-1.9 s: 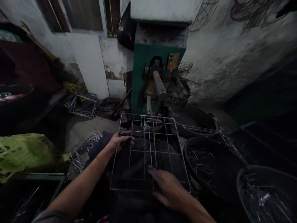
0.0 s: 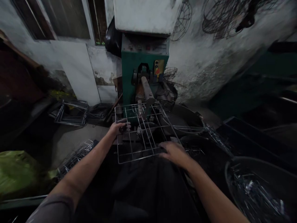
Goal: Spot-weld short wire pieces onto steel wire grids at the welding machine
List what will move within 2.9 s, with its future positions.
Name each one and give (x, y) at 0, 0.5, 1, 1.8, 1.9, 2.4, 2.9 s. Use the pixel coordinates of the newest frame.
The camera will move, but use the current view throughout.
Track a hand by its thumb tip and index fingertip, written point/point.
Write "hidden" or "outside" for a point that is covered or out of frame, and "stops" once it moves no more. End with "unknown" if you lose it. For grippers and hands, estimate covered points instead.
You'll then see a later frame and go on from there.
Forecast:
steel wire grid: (143, 132) (138, 115) (139, 118) (141, 114) (138, 114) (132, 112) (129, 111)
left hand: (125, 125)/(126, 120) (121, 111)/(122, 107) (125, 112)/(125, 108) (126, 109)/(127, 105) (124, 108)/(125, 104) (119, 108)/(120, 104) (118, 107)/(118, 102)
right hand: (160, 154)/(159, 148) (153, 131)/(152, 125) (146, 121)/(146, 120) (146, 117)/(148, 118) (144, 116)/(146, 116) (136, 112)/(142, 112) (135, 111)/(141, 110)

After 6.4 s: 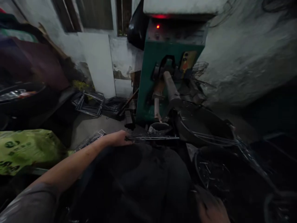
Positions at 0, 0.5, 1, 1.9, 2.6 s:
steel wire grid: (153, 139) (156, 135) (155, 135) (151, 130) (149, 131)
left hand: (130, 143)/(130, 142) (138, 144)/(135, 143) (139, 143)/(137, 143) (139, 136)/(134, 138) (141, 136)/(134, 140)
right hand: (197, 195)/(191, 191) (190, 168)/(188, 174) (166, 134)/(164, 137) (159, 125)/(157, 128) (159, 125)/(157, 129)

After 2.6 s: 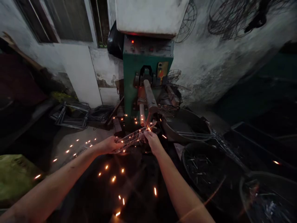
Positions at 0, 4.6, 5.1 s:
steel wire grid: (135, 138) (145, 140) (155, 135)
left hand: (127, 144)/(121, 149) (131, 147)/(129, 149) (141, 142)/(139, 144)

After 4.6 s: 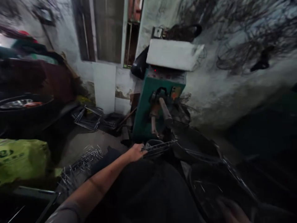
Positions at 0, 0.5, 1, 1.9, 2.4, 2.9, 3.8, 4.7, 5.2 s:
steel wire grid: (159, 147) (167, 145) (166, 142) (162, 140) (165, 139) (167, 137) (164, 140) (166, 141) (170, 146)
left hand: (146, 151)/(144, 153) (154, 148)/(152, 150) (154, 145)/(153, 147) (154, 142)/(151, 143) (156, 142)/(153, 143) (158, 140)/(156, 142) (159, 138)/(155, 141) (155, 137)/(153, 142) (157, 147)/(154, 152)

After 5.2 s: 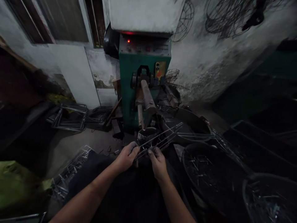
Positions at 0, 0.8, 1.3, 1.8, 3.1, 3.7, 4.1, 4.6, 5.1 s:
steel wire grid: (157, 140) (155, 147) (163, 147) (161, 146) (164, 148) (164, 150) (165, 150) (165, 152) (156, 139)
dark metal pliers: hidden hidden hidden (233, 222) (166, 177) (167, 178) (169, 180) (164, 184) (155, 163)
left hand: (140, 146)/(137, 153) (141, 156)/(139, 160) (144, 156)/(141, 163) (141, 152)/(138, 160) (145, 156)/(141, 164) (147, 161)/(144, 169) (148, 163)/(145, 170) (148, 164)/(146, 170) (141, 142)/(139, 149)
right hand: (149, 150)/(148, 152) (217, 222)/outside unknown

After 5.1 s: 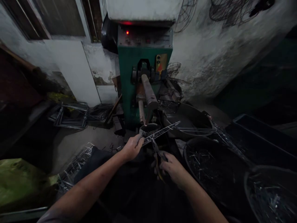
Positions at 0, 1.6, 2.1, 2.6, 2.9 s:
steel wire grid: (159, 134) (155, 126) (155, 128) (157, 128) (155, 125)
dark metal pliers: (158, 158) (155, 140) hidden hidden hidden
left hand: (144, 138)/(141, 144) (141, 126)/(140, 132) (141, 127)/(140, 133) (140, 128)/(140, 135) (143, 130)/(142, 136)
right hand: (162, 168)/(155, 158) (156, 148)/(152, 144) unknown

